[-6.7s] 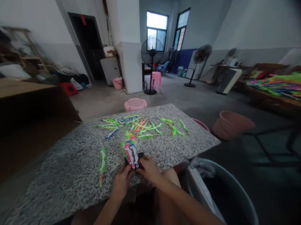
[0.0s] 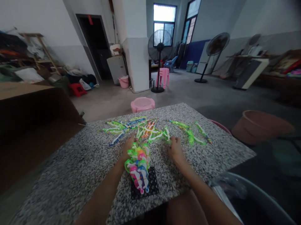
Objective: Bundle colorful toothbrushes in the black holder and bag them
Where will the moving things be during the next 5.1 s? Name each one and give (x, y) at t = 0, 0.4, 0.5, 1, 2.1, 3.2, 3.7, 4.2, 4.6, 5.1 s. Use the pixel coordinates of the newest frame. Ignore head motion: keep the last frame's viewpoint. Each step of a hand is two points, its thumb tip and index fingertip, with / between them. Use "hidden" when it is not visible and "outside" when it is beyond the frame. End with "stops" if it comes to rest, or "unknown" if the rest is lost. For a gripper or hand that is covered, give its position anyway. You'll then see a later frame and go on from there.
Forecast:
green and white toothbrush: hidden (119, 142) (109, 145) (129, 164) (130, 157) hidden hidden hidden hidden hidden
green and white toothbrush: (167, 134) (177, 138) (179, 137) (168, 138) (180, 152) (176, 140) (169, 160) (155, 158) (154, 160) (150, 158)
green and white toothbrush: hidden (126, 150) (126, 150) (126, 150) (126, 150) (122, 159) (104, 162) (119, 162) (137, 159) (132, 161)
right hand: (171, 147)/(170, 140) (178, 151)/(180, 154) (179, 152)/(181, 154) (174, 149)/(183, 153) unknown

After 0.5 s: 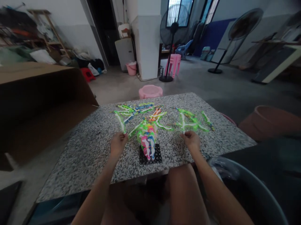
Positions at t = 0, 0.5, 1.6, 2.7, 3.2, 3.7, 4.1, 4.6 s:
green and white toothbrush: (121, 123) (138, 139) (138, 134) hidden hidden hidden hidden hidden
green and white toothbrush: (183, 122) (173, 122) (183, 133) (180, 125) (172, 137) (160, 136) (159, 138) (156, 137)
green and white toothbrush: (135, 129) (135, 129) (135, 129) (131, 136) (117, 136) (129, 136) (144, 137) (140, 137)
left hand: (128, 136)/(126, 136) (143, 151)/(143, 152) (140, 151)/(142, 146) (115, 140)/(118, 135) (126, 145)/(127, 144) (139, 151)/(139, 151) (142, 154)/(144, 153) (140, 153)/(144, 153)

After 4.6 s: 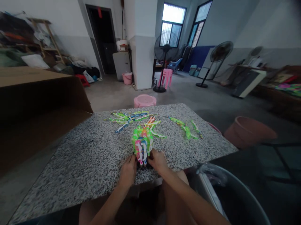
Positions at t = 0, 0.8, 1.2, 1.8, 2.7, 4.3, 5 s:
blue and white toothbrush: (122, 127) (122, 127) (116, 135) (104, 151) (132, 153) (134, 150) (134, 150)
green and white toothbrush: (159, 134) (158, 139) (158, 136) (167, 145) (157, 147) hidden hidden
lime and white toothbrush: (154, 124) (154, 124) (154, 124) (154, 124) (154, 124) (154, 124) (160, 137)
left hand: (135, 161)/(138, 160) (124, 147)/(124, 140) unknown
right hand: (149, 157)/(148, 156) (156, 148)/(155, 145) (166, 140)/(162, 140) (166, 154)/(170, 157) (153, 161)/(152, 159) (177, 132)/(174, 128) (173, 136)/(166, 135)

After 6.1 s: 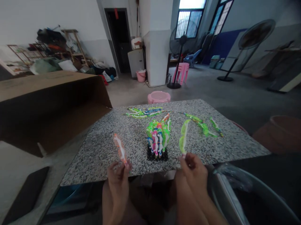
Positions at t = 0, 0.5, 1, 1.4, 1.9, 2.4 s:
lime and white toothbrush: (184, 136) (134, 174) (126, 160) (146, 146) (149, 147) (152, 144)
orange and white toothbrush: (120, 148) (157, 169) (186, 155) (179, 146) (174, 141) (167, 139)
left hand: (130, 163)/(125, 157) (149, 192)/(153, 186) (143, 170)/(142, 167) (151, 156)/(151, 156) stops
right hand: (178, 157)/(178, 157) (152, 186)/(152, 187) (172, 161)/(176, 160) (168, 155)/(168, 154) (168, 153)/(168, 148) (165, 153)/(167, 148)

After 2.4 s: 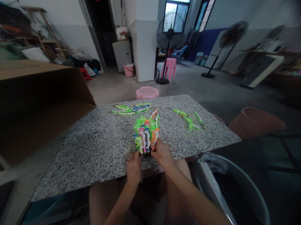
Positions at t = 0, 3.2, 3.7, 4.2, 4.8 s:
lime and white toothbrush: (139, 144) (133, 155) stops
orange and white toothbrush: (155, 138) (152, 148) stops
green and white toothbrush: (157, 120) (114, 141) (145, 140) (142, 139) (133, 138)
orange and white toothbrush: (154, 114) (157, 132) (157, 131) (157, 130) (154, 128)
left hand: (140, 157)/(141, 155) (131, 149)/(130, 149) (137, 150)/(137, 153) (135, 150)/(138, 152) (131, 113)/(131, 110)

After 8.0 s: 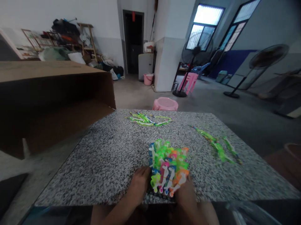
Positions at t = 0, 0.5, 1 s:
blue and white toothbrush: (152, 156) (145, 154) (145, 154)
left hand: (147, 178)/(153, 176) (137, 123)/(132, 117) unknown

